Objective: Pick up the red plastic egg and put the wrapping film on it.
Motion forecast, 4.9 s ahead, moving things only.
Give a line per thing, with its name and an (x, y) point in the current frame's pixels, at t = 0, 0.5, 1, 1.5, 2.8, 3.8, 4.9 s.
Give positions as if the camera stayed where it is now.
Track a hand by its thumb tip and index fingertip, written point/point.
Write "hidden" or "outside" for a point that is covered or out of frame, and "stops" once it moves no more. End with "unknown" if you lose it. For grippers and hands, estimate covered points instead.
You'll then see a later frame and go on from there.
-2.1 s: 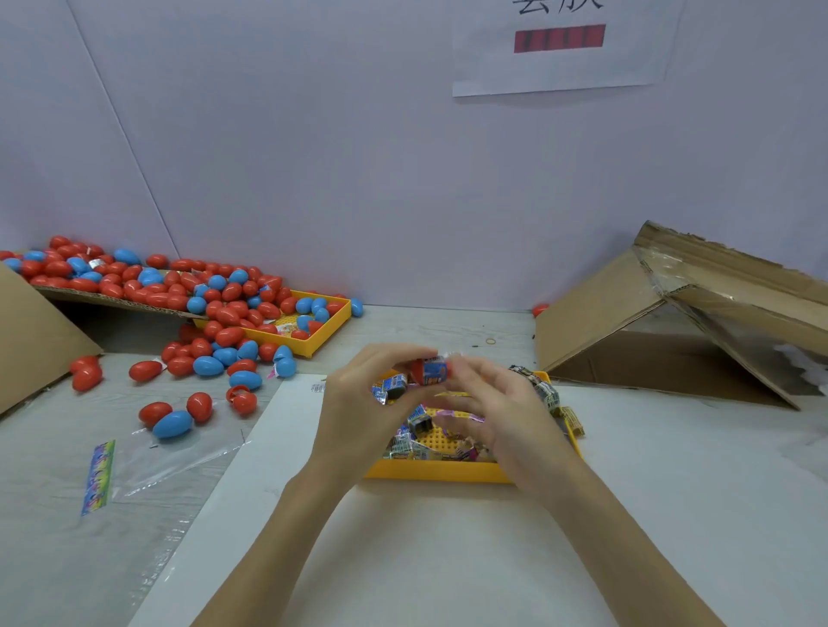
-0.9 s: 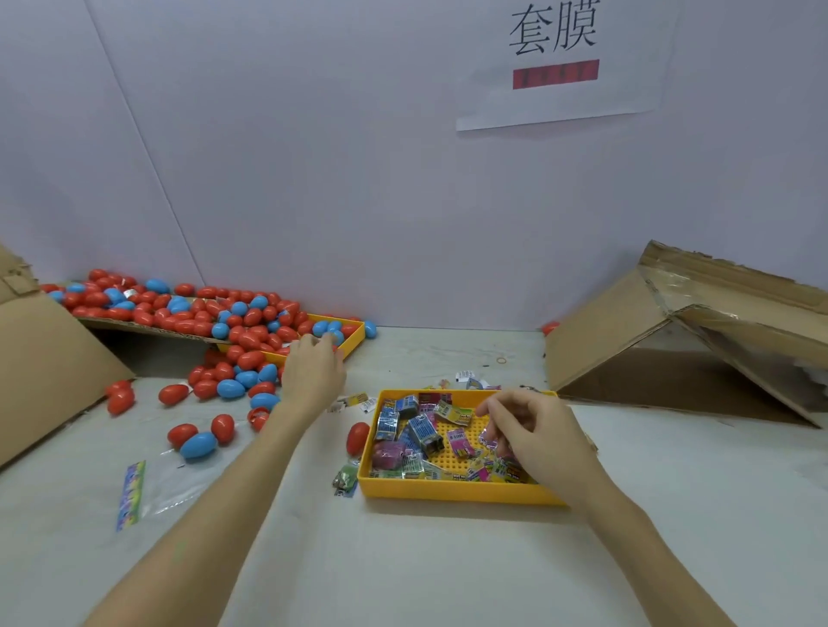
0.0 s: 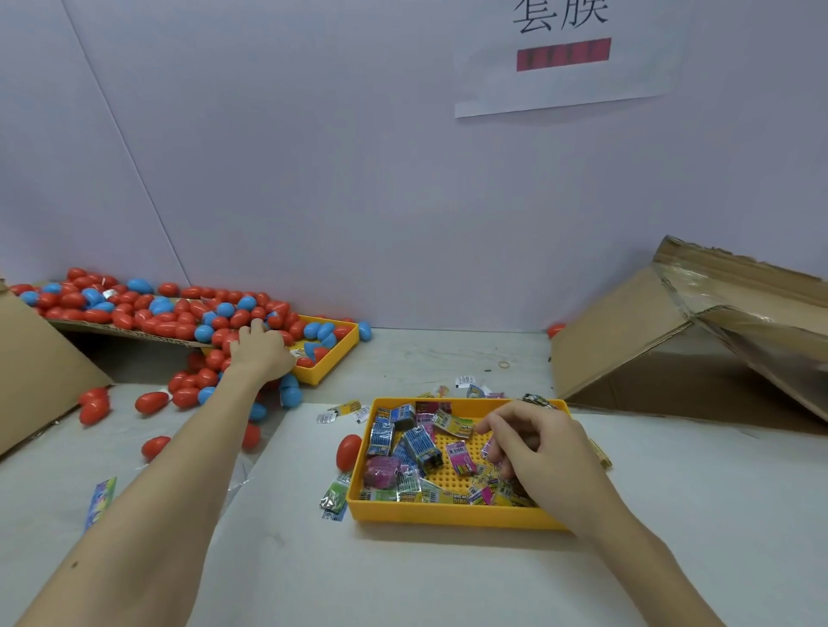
red plastic egg: hidden hidden (427, 388) (421, 403) (404, 438) (416, 426) (448, 418)
green printed wrapping film: hidden hidden hidden hidden (452, 424) (474, 427) (481, 412)
left hand: (283, 351)/(276, 350) (295, 349)/(300, 346) (446, 389)/(441, 382) (424, 398)/(429, 383) (451, 428)/(448, 434) (443, 437)/(430, 401) (448, 419)/(451, 400)
right hand: (494, 417)/(480, 433) (496, 417)/(483, 433) (472, 428)/(469, 377) (478, 430)/(459, 425) (470, 404)/(467, 409) (490, 419)/(480, 410) (492, 401)/(476, 387)

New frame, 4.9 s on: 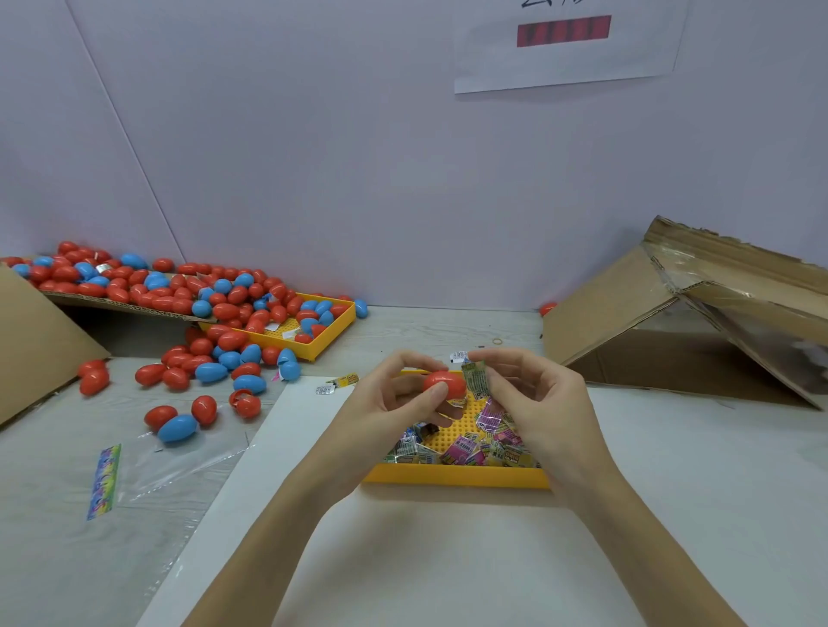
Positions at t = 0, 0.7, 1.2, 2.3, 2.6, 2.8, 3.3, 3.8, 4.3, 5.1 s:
green printed wrapping film: (476, 379) (466, 397) (469, 397) (467, 392) (469, 392) (459, 386) (462, 374) (461, 369) (461, 380) (460, 386)
left hand: (445, 385)/(447, 369) (444, 389)/(459, 366) (444, 386)/(459, 367) (445, 380)/(453, 359) (463, 400)/(458, 369) (454, 392)/(448, 348) (459, 392)/(446, 347) (447, 383)/(441, 339) (438, 377)/(442, 338) (439, 377)/(445, 339)
right hand: (487, 369)/(472, 355) (474, 384)/(466, 383) (477, 387)/(469, 384) (479, 392)/(469, 386) (477, 391)/(470, 381) (463, 385)/(461, 370) (463, 382)/(463, 373) (457, 380)/(462, 365) (464, 376)/(463, 361) (467, 377)/(458, 374)

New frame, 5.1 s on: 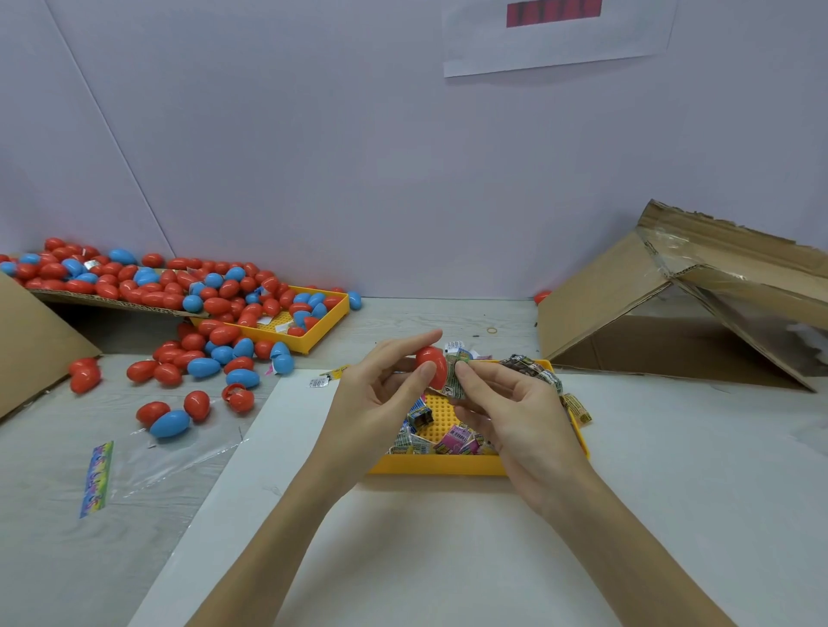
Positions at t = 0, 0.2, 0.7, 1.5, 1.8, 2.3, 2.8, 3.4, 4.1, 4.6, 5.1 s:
red plastic egg: (432, 366) (431, 366) (426, 366) (428, 358) (433, 356) (432, 369) (446, 375) (446, 381) (451, 388) (459, 384) (438, 375)
green printed wrapping film: (453, 375) (453, 373) (451, 372) (448, 370) (454, 359) (444, 378) (455, 384) (457, 392) (456, 391) (453, 383) (431, 373)
left hand: (430, 366)/(436, 328) (428, 365)/(437, 327) (429, 365)/(433, 326) (430, 366)/(431, 330) (443, 378)/(436, 325) (435, 387)/(429, 335) (449, 387)/(451, 347) (438, 396)/(441, 347) (437, 392)/(442, 351) (440, 383)/(450, 350) (444, 387)/(437, 349)
right hand: (459, 366)/(450, 363) (462, 361)/(449, 364) (463, 362)/(449, 360) (455, 366)/(455, 353) (453, 366)/(455, 350) (451, 372)/(432, 374) (453, 369)/(437, 383) (457, 375)/(427, 383) (456, 373)/(431, 376) (457, 360)/(426, 386) (449, 360)/(400, 386)

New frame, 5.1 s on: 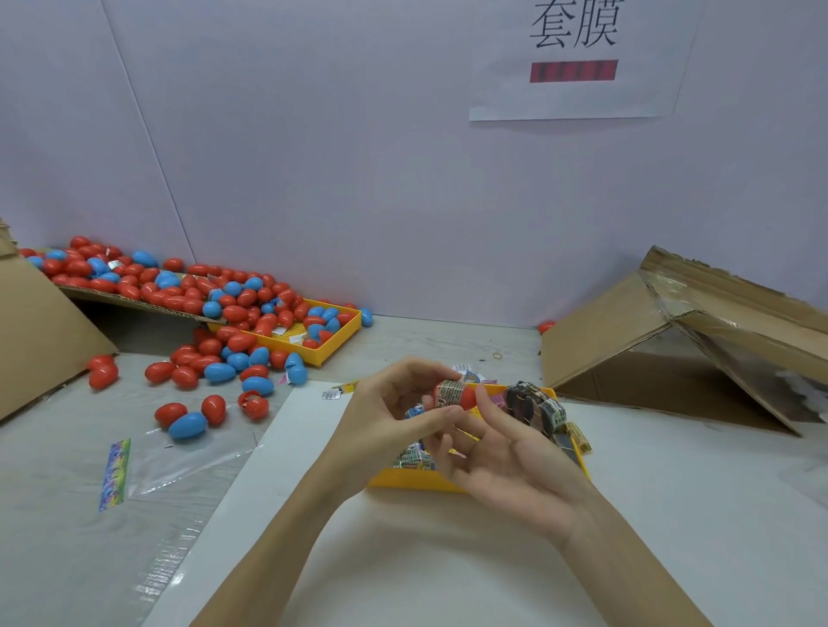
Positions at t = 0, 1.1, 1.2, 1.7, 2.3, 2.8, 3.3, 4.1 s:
red plastic egg: (457, 396) (435, 401) (448, 395) (745, 298) hidden hidden hidden hidden
green printed wrapping film: (450, 393) (436, 403) (450, 395) hidden hidden hidden hidden hidden
red plastic egg: hidden hidden hidden hidden hidden hidden (411, 377) (402, 392)
left hand: (462, 407)/(456, 372) (463, 414)/(452, 374) (469, 419)/(454, 358) (426, 381)/(429, 377) (333, 308)/(321, 312) (313, 308)/(312, 316) (432, 383)/(415, 360) (425, 396)/(419, 378)
right hand: (469, 383)/(420, 404) (446, 401)/(417, 402) (457, 394)/(425, 399) (610, 296)/(573, 278) (498, 377)/(468, 399) (496, 378)/(467, 400) (478, 410)/(470, 402) (487, 400)/(466, 396)

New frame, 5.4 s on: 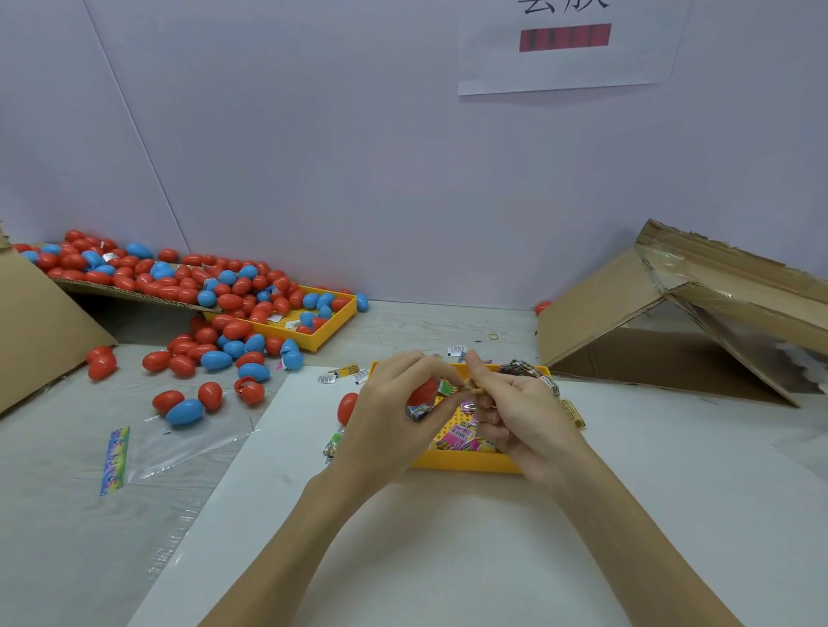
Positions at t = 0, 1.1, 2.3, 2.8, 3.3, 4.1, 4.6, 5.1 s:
red plastic egg: (422, 392) (446, 382) (428, 376) (428, 377) (433, 380) (430, 384) (434, 372) (438, 361)
yellow printed wrapping film: (471, 387) (464, 370) (449, 369) (453, 370) (457, 375) (451, 376) (458, 365) (455, 377)
left hand: (469, 393)/(457, 376) (445, 382)/(450, 361) (437, 374)/(443, 348) (442, 374)/(440, 333) (446, 378)/(447, 342) (440, 378)/(448, 350) (447, 382)/(437, 344) (444, 375)/(437, 330)
right hand: (465, 350)/(477, 395) (471, 359)/(466, 374) (462, 366)/(448, 366) (466, 353)/(454, 354) (462, 364)/(447, 370) (457, 372)/(451, 381) (451, 381)/(457, 362) (457, 368)/(438, 376)

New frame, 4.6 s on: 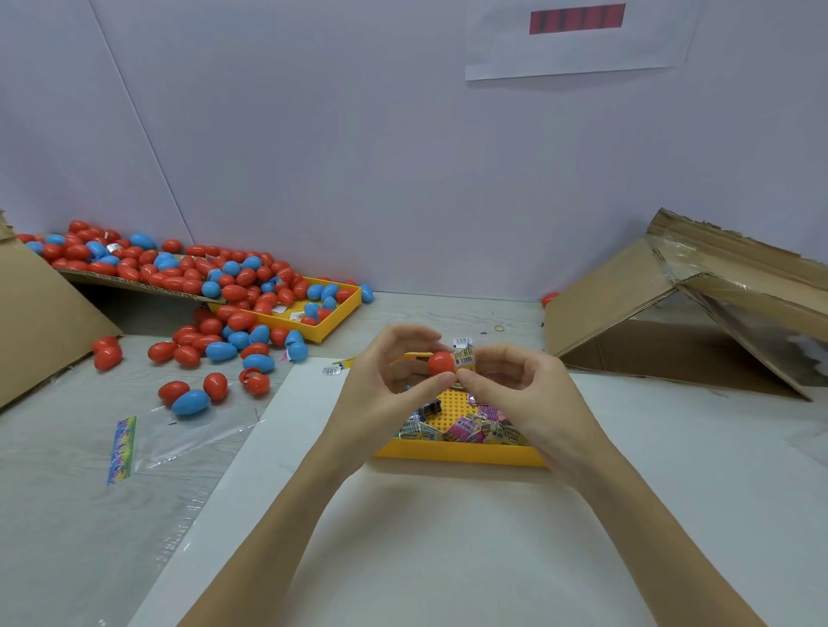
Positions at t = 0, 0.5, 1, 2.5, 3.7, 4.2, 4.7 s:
red plastic egg: (441, 363) (445, 352) (460, 372) hidden hidden hidden hidden
yellow printed wrapping film: (464, 357) (462, 368) (468, 374) hidden hidden hidden hidden
red plastic egg: hidden hidden hidden (279, 334) (333, 324) (396, 351) (410, 365)
left hand: (454, 373)/(443, 335) (451, 367)/(444, 321) (449, 363)/(453, 340) (359, 339)/(366, 336) (342, 323)/(333, 311) (411, 353)/(419, 343) (453, 382)/(452, 348)
right hand: (458, 373)/(464, 353) (465, 359)/(445, 367) (464, 352)/(447, 370) (519, 341)/(492, 360) (478, 388)/(464, 387) (466, 381)/(459, 396) (461, 369)/(463, 356)

